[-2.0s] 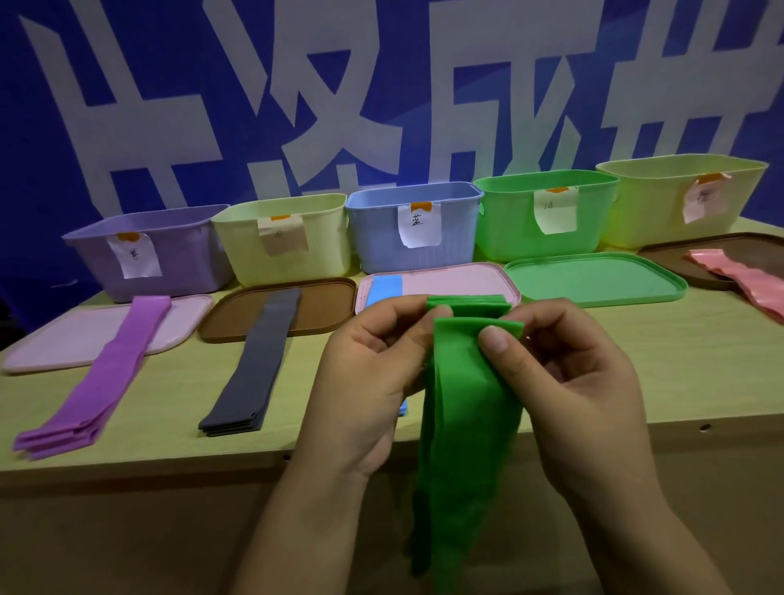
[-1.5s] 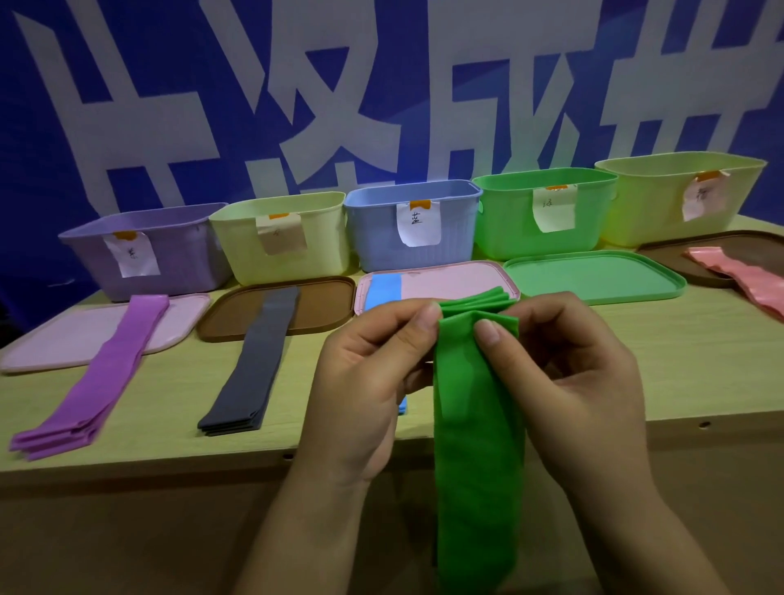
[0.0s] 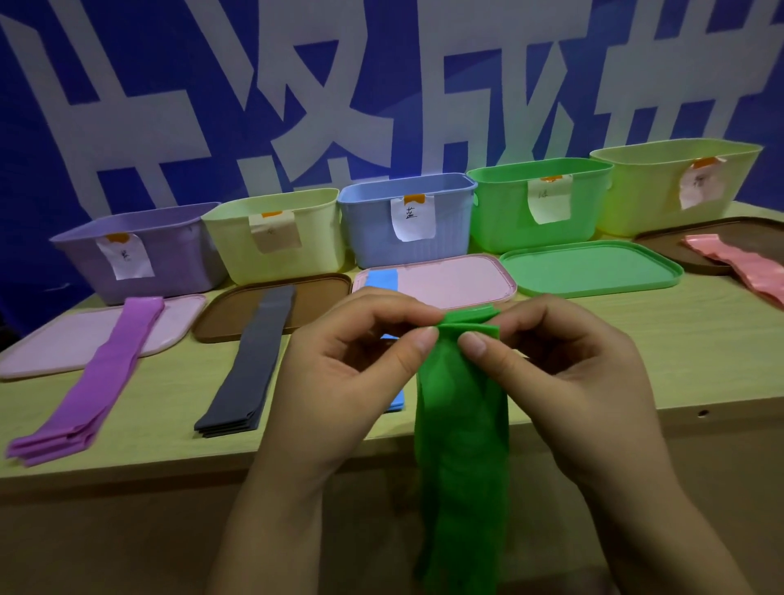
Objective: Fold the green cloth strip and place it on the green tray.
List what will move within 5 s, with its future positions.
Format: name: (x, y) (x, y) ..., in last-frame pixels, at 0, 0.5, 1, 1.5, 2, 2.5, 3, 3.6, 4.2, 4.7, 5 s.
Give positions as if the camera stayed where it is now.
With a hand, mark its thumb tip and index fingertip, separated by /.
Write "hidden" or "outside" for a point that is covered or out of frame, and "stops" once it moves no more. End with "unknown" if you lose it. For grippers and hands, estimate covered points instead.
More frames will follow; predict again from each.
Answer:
green cloth strip: (463, 451) (468, 449) (449, 471) (428, 410) (418, 383) (408, 376) (413, 397) (420, 409) (411, 425) (404, 413) (393, 405)
left hand: (432, 330)/(446, 314) (431, 341)/(435, 304) (426, 325)/(489, 307) (385, 251)/(453, 279) (384, 244)/(450, 277) (375, 239)/(446, 276) (364, 237)/(441, 276) (389, 222)/(454, 267) (396, 207)/(461, 259) (372, 212)/(411, 243) (362, 210)/(404, 240)
right hand: (464, 350)/(490, 354) (468, 358)/(499, 314) (445, 316)/(458, 289) (487, 327)/(499, 305) (447, 398)/(456, 386) (439, 411)/(446, 402) (441, 427)/(454, 436) (397, 472)/(377, 448) (383, 482)/(350, 486) (394, 464)/(383, 489) (406, 503)/(388, 516)

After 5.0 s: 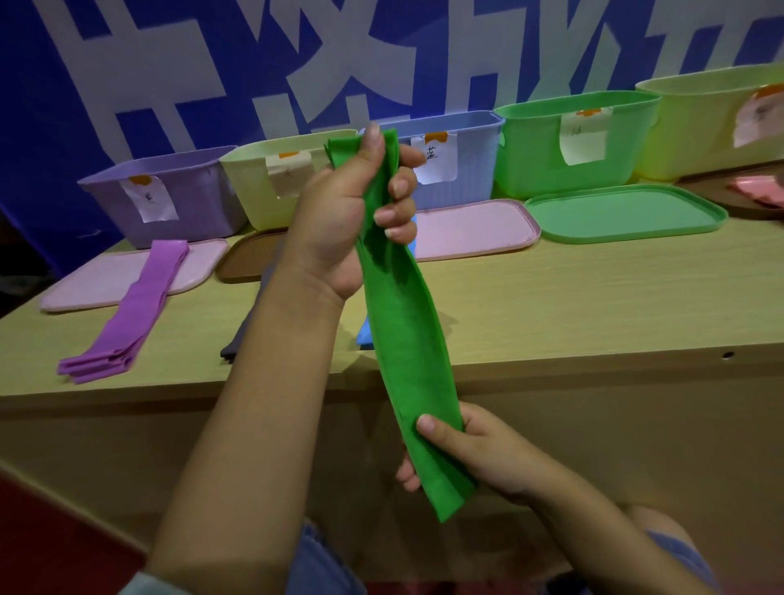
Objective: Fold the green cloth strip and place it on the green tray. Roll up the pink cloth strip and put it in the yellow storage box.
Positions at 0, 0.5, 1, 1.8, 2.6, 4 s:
green cloth strip: (407, 331) (410, 327) (429, 316) (603, 304) (682, 226) (649, 266)
pink cloth strip: (764, 191) (764, 191) (764, 191) (764, 191) hidden outside
left hand: (378, 130)/(421, 162) (375, 130)/(417, 161) (409, 118)/(454, 158) (643, 203)/(616, 194) (715, 287)/(702, 238) (668, 252)/(642, 220)
right hand: (417, 421)/(400, 437) (421, 415)/(433, 448) (465, 420)/(462, 359) (609, 174)/(625, 176) (649, 129)/(653, 131) outside

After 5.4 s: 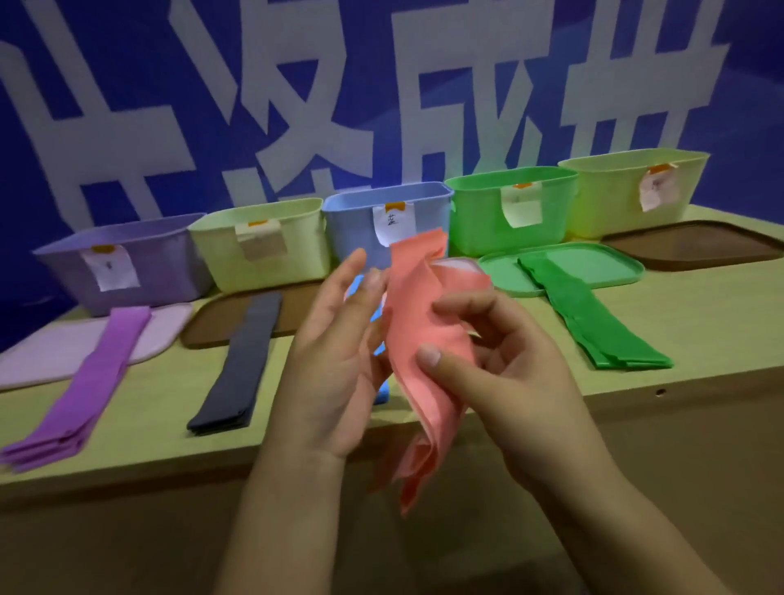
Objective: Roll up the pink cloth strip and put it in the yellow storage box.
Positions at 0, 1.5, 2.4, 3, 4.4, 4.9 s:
pink cloth strip: (429, 362) (440, 433) (444, 426) (428, 424) (459, 462) (436, 465)
left hand: (380, 277)/(378, 247) (442, 360)/(442, 339) (423, 350)/(416, 348) (424, 370)/(442, 345) (429, 376)/(447, 358) (415, 375)/(425, 366)
right hand: (419, 362)/(431, 315) (447, 351)/(459, 334) (451, 353)/(454, 353) (447, 370)/(445, 368) (445, 369)/(445, 367) (444, 375)/(449, 367)

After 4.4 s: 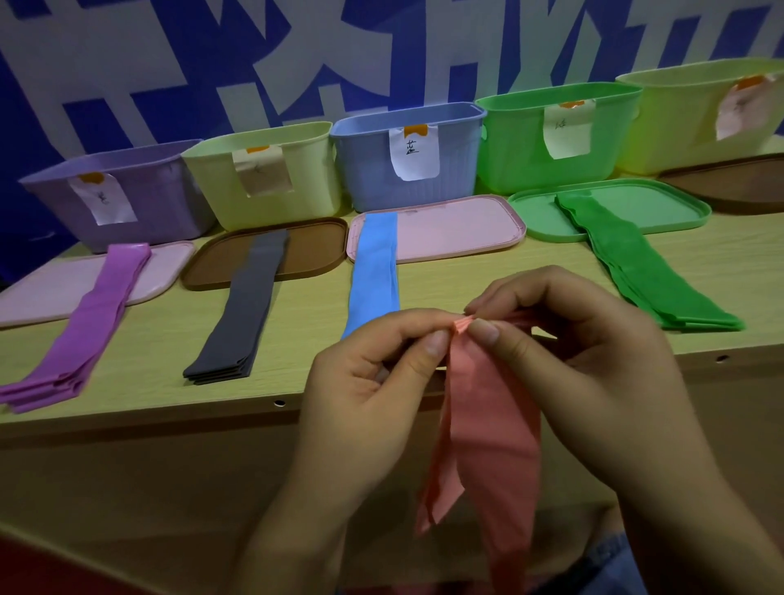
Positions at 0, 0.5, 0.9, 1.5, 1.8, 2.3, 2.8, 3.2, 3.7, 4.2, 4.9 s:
pink cloth strip: (488, 442) (458, 445) (441, 418) (441, 426) (423, 442) (423, 425) (438, 436) (436, 438) (418, 396) (434, 412) (443, 405)
left hand: (454, 335)/(480, 315) (437, 333)/(451, 324) (424, 325)/(437, 323) (410, 327)/(429, 321) (406, 321)/(419, 313) (402, 320)/(413, 309) (409, 325)/(424, 315) (413, 327)/(423, 311) (439, 313)/(452, 294) (451, 309)/(462, 284) (454, 309)/(467, 320)
right hand: (475, 328)/(476, 325) (476, 338)/(483, 327) (487, 324)/(484, 324) (472, 331)/(472, 332) (459, 324)/(471, 303) (466, 327)/(466, 297) (467, 341)/(481, 331) (452, 323)/(483, 327) (434, 330)/(431, 291) (446, 304)/(439, 279) (464, 345)/(458, 318)

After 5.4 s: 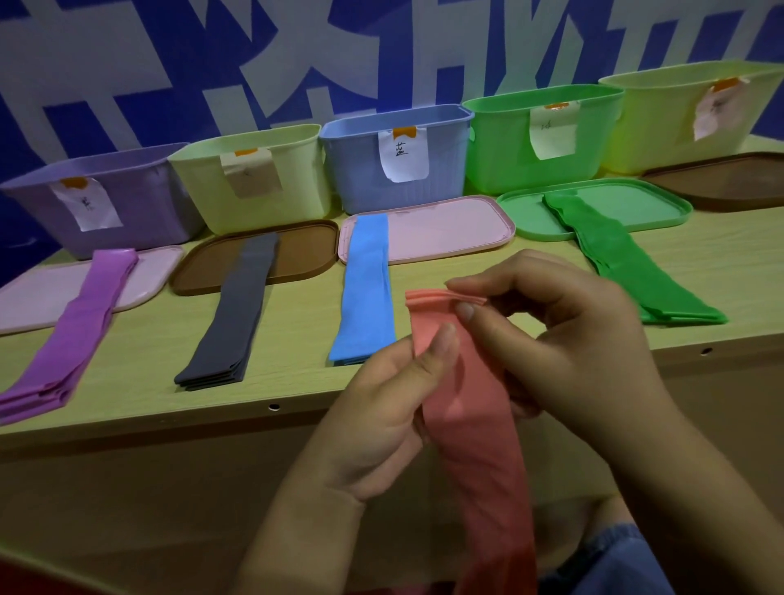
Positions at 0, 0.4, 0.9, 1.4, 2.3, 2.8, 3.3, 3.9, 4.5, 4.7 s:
pink cloth strip: (475, 436) (436, 424) (430, 429) (430, 456) (410, 460) (422, 441) (452, 424) (437, 444) (421, 431) (423, 431)
left hand: (472, 328)/(497, 326) (450, 339)/(477, 382) (430, 316)/(478, 363) (440, 336)/(474, 353) (415, 289)/(444, 398) (425, 310)/(468, 400) (451, 331)/(476, 337) (461, 310)/(466, 403) (418, 322)/(469, 405) (434, 330)/(470, 402)
right hand: (457, 309)/(445, 290) (458, 322)/(442, 308) (460, 368)/(443, 325) (455, 349)/(433, 345) (442, 330)/(443, 328) (433, 314)/(418, 337) (448, 335)/(431, 328) (438, 287)/(448, 287) (440, 324)/(429, 344) (450, 330)/(410, 330)

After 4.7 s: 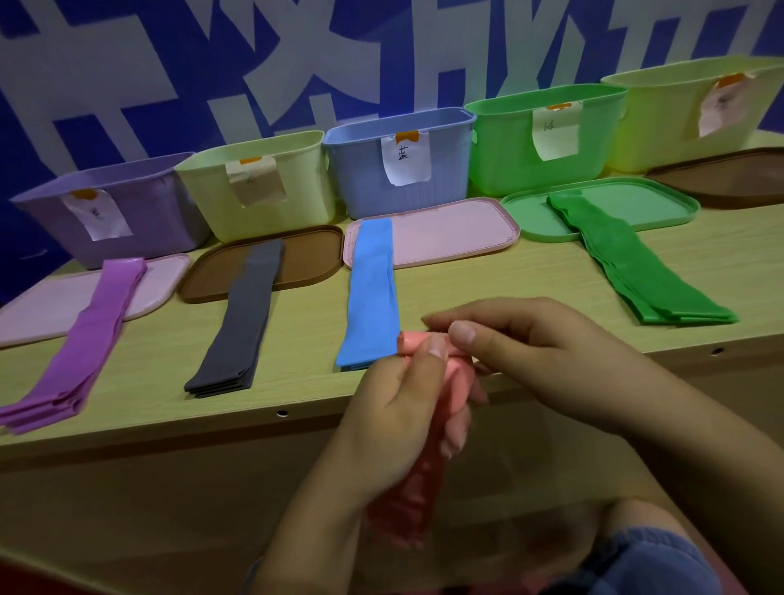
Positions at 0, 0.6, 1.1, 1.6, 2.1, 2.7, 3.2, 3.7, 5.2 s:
pink cloth strip: (431, 436) (447, 434) (450, 419) (441, 399) (434, 407) (445, 433) (444, 395) (430, 394) (429, 361)
left hand: (440, 334)/(478, 406) (465, 357)/(502, 346) (492, 367)/(491, 326) (489, 352)/(485, 407) (426, 318)/(467, 405) (456, 349)/(492, 341) (481, 340)/(505, 373) (382, 337)/(474, 390) (472, 359)/(486, 400)
right hand: (456, 335)/(416, 335) (442, 342)/(431, 307) (440, 337)/(419, 318) (448, 315)/(442, 302) (453, 319)/(416, 313) (449, 331)/(419, 329) (454, 296)/(428, 286) (433, 352)/(409, 323) (444, 324)/(436, 299)

